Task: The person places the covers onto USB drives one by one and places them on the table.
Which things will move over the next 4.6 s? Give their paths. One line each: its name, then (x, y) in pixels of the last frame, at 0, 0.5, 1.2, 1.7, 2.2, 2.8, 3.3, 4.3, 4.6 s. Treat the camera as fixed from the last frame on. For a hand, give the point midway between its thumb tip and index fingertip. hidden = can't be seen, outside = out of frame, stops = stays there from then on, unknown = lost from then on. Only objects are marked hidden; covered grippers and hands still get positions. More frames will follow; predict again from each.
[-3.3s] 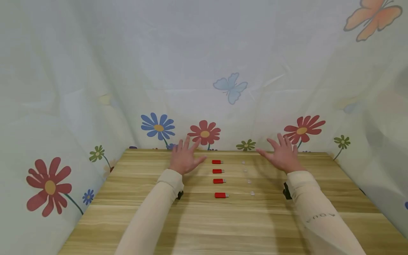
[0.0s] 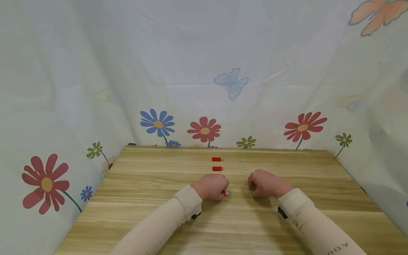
red USB drive: (224, 193) (224, 192) (223, 192) (223, 192) (222, 190) (220, 182) (218, 179) stops
clear USB cover: hidden hidden hidden hidden hidden hidden (248, 178) (242, 179) (238, 178)
left hand: (224, 191) (223, 191) (223, 190) (223, 190) (222, 190) (221, 184) (221, 180) (223, 180) (225, 180)
right hand: (254, 189) (255, 189) (255, 189) (255, 190) (256, 188) (253, 182) (249, 178) (243, 179) (239, 179)

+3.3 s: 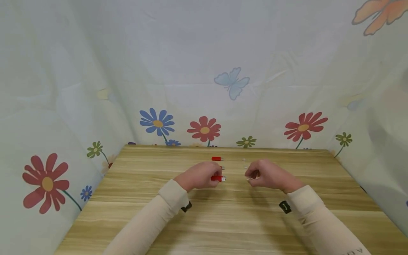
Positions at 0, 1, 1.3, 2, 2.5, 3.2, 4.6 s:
clear USB cover: (248, 178) (242, 179) (238, 179) (231, 180) (229, 180) stops
right hand: (249, 179) (242, 179) (239, 179) (233, 181) (231, 181) (228, 181) (228, 182)

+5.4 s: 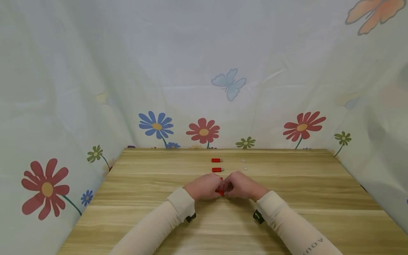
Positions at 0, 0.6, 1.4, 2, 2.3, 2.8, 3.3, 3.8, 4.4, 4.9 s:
left hand: (222, 192) (223, 193) (223, 193) (223, 193) (223, 187) (222, 179) stops
right hand: (228, 191) (228, 191) (228, 191) (228, 191) (233, 183) (244, 174) (250, 177) (251, 179) stops

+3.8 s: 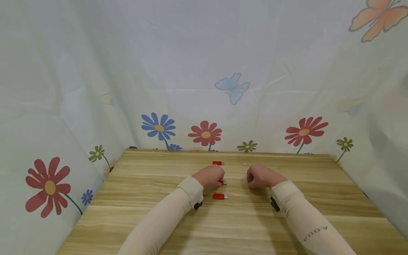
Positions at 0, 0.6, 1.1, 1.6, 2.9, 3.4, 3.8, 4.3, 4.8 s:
red USB drive: (222, 183) (222, 182) (221, 183) (220, 182) (219, 174) (219, 175) stops
clear USB cover: hidden hidden hidden hidden (242, 174) (241, 175) (237, 177) (232, 177) (229, 177)
left hand: (222, 182) (223, 182) (222, 183) (221, 183) (223, 174) (224, 176) stops
right hand: (252, 182) (252, 183) (254, 183) (255, 182) (243, 174) (242, 175) (239, 177) (234, 177) (231, 178)

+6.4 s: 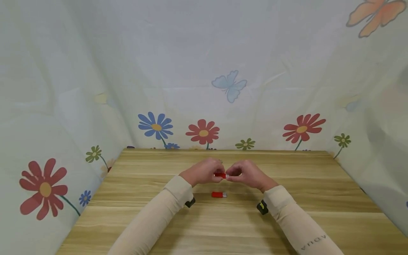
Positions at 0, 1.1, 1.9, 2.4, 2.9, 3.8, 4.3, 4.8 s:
red USB drive: (221, 175) (219, 185) stops
clear USB cover: (228, 176) (224, 185) stops
left hand: (225, 177) (222, 186) (223, 186) (223, 186) (221, 185) (221, 172) stops
right hand: (228, 176) (225, 184) (225, 185) (226, 185) (227, 181) (246, 169) stops

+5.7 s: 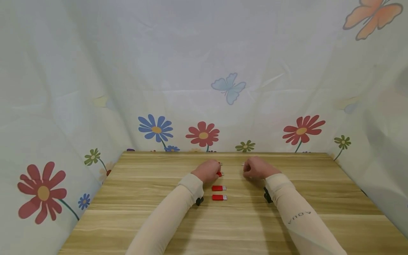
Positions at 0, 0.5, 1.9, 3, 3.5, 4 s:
clear USB cover: hidden hidden (246, 171) (241, 171) (238, 171) (236, 171)
right hand: (247, 173) (248, 174) (248, 170) (242, 170) (239, 170) (237, 171)

